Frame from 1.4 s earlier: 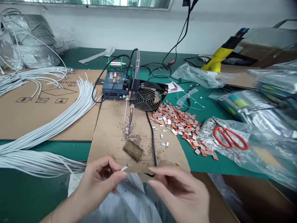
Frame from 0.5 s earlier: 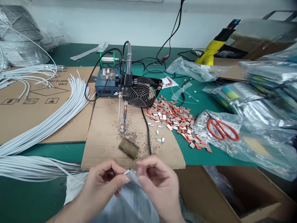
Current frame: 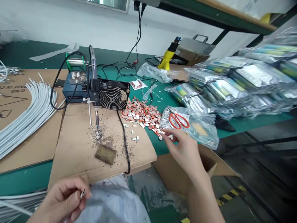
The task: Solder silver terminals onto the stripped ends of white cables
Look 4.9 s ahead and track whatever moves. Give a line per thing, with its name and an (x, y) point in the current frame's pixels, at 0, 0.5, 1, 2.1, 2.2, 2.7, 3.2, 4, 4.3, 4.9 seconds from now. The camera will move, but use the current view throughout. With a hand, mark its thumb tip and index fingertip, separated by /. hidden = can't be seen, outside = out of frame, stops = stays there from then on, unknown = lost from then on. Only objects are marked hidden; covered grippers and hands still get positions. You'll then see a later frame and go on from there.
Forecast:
white cable: (83, 194) (70, 181) (61, 171) stops
silver and orange connector: hidden (139, 123) (121, 135) (103, 133) stops
right hand: (161, 135)/(160, 131) (139, 124)/(145, 126) (118, 136)/(122, 136) (99, 133)/(104, 135) stops

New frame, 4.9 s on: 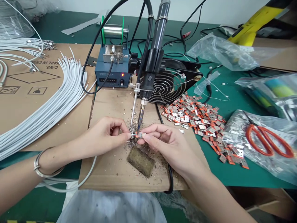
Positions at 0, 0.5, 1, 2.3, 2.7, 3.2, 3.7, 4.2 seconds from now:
right hand: (140, 136)/(137, 134) (138, 135)/(136, 134) (139, 136)/(137, 135) (139, 136)/(132, 133) (137, 135)/(133, 134) (137, 136)/(135, 135) (138, 136)/(135, 135) (133, 139)/(135, 135)

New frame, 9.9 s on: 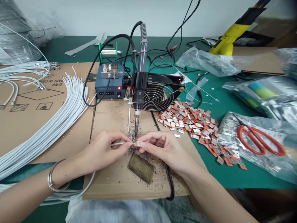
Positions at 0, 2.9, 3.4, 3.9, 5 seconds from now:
white cable: hidden hidden outside outside (148, 219)
left hand: (130, 144)/(134, 147) (9, 157)/(14, 145) outside/(17, 137) unknown

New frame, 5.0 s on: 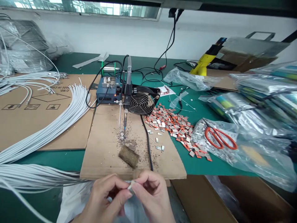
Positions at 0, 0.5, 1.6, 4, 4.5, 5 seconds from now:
white cable: (130, 186) (123, 184) (126, 195) (106, 156) (92, 164) (77, 172)
left hand: (129, 188)/(127, 196) (121, 185)/(123, 190) (128, 190)/(125, 209) (103, 162)/(104, 162) unknown
right hand: (134, 180)/(142, 187) (119, 188)/(122, 188) (130, 192)/(131, 198) unknown

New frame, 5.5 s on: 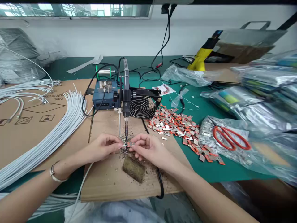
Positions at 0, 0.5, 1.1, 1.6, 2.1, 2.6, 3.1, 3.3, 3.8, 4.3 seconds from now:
left hand: (124, 144)/(122, 151) (122, 145)/(125, 152) (122, 143)/(125, 149) (123, 143)/(127, 147) (122, 143)/(124, 151) (123, 143)/(127, 148) stops

